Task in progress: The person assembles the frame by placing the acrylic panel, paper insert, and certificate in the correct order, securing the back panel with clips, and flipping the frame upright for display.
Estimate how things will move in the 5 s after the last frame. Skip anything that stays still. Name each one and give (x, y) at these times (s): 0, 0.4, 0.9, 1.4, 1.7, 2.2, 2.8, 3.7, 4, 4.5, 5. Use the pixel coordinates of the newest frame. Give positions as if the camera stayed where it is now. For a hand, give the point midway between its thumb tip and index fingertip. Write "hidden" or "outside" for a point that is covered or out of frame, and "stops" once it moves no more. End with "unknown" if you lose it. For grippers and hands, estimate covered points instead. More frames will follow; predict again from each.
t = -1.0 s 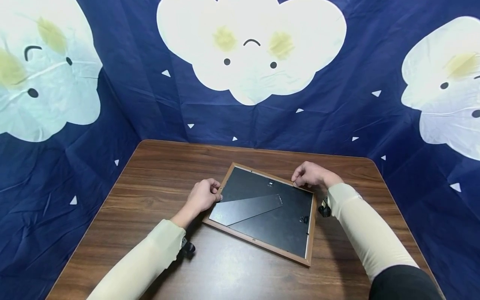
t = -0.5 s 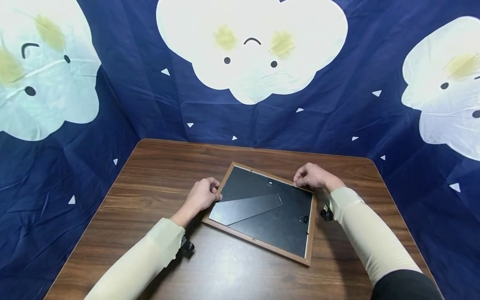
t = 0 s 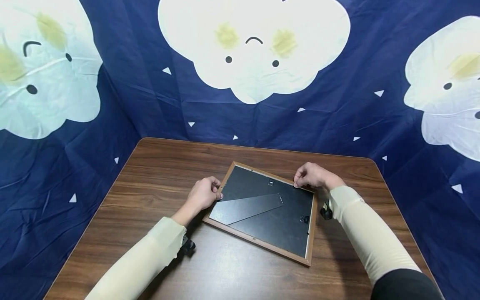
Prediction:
right hand: (291, 186) (290, 186) (290, 186) (280, 180) (270, 177) (256, 172) (248, 170) (248, 171) (248, 172) (247, 172) (257, 175)

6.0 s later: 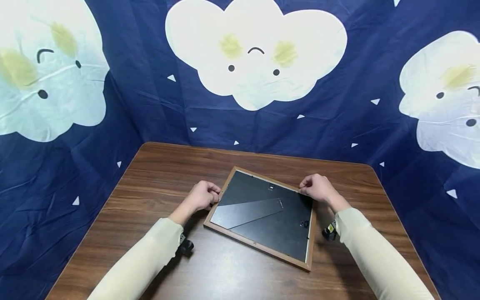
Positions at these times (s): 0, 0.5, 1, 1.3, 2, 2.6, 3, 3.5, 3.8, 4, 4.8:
left hand: (212, 197) (212, 197) (215, 196) (219, 185) (221, 182) (222, 182) (223, 183) (223, 182) (222, 181) (221, 181) (216, 193)
right hand: (294, 190) (308, 197) (309, 194) (308, 194) (308, 194) (307, 195) (307, 195) (307, 193) (307, 190) (307, 193) (305, 211)

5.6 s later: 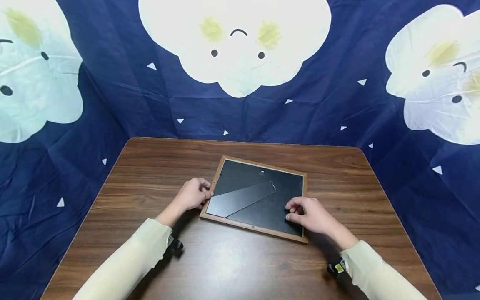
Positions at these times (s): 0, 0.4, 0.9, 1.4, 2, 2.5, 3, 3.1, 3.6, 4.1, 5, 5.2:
right hand: (281, 215) (278, 225) (279, 228) (279, 228) (280, 228) (281, 227) (276, 225) (275, 224) (267, 208) (257, 193) (251, 193) (250, 193)

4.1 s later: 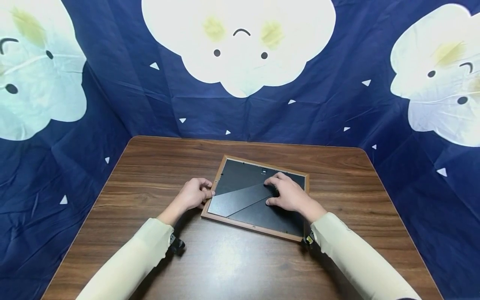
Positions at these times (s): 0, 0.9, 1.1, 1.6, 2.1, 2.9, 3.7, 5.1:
left hand: (206, 191) (207, 192) (207, 191) (207, 192) (207, 192) (206, 192) (213, 198) (226, 214)
right hand: (258, 193) (253, 193) (251, 193) (253, 194) (250, 192) (253, 187) (259, 185) (263, 183)

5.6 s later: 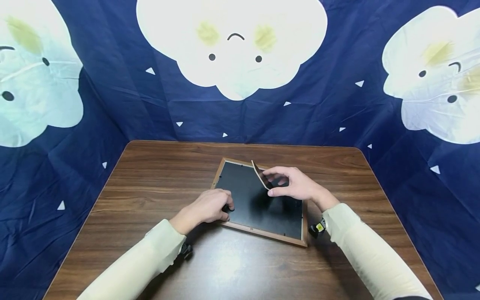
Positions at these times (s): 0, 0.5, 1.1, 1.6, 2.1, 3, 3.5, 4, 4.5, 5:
left hand: (224, 216) (224, 215) (225, 215) (225, 213) (207, 189) (199, 195) stops

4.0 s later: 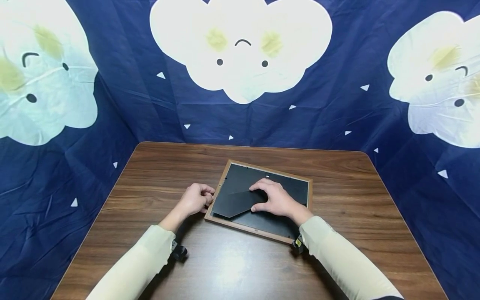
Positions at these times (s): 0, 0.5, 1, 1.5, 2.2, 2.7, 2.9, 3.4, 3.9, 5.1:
left hand: (206, 197) (206, 197) (206, 197) (206, 197) (207, 200) (208, 203) stops
right hand: (244, 200) (246, 201) (250, 199) (258, 197) (279, 191) (292, 185) (295, 185) (299, 182) (301, 180) (303, 179)

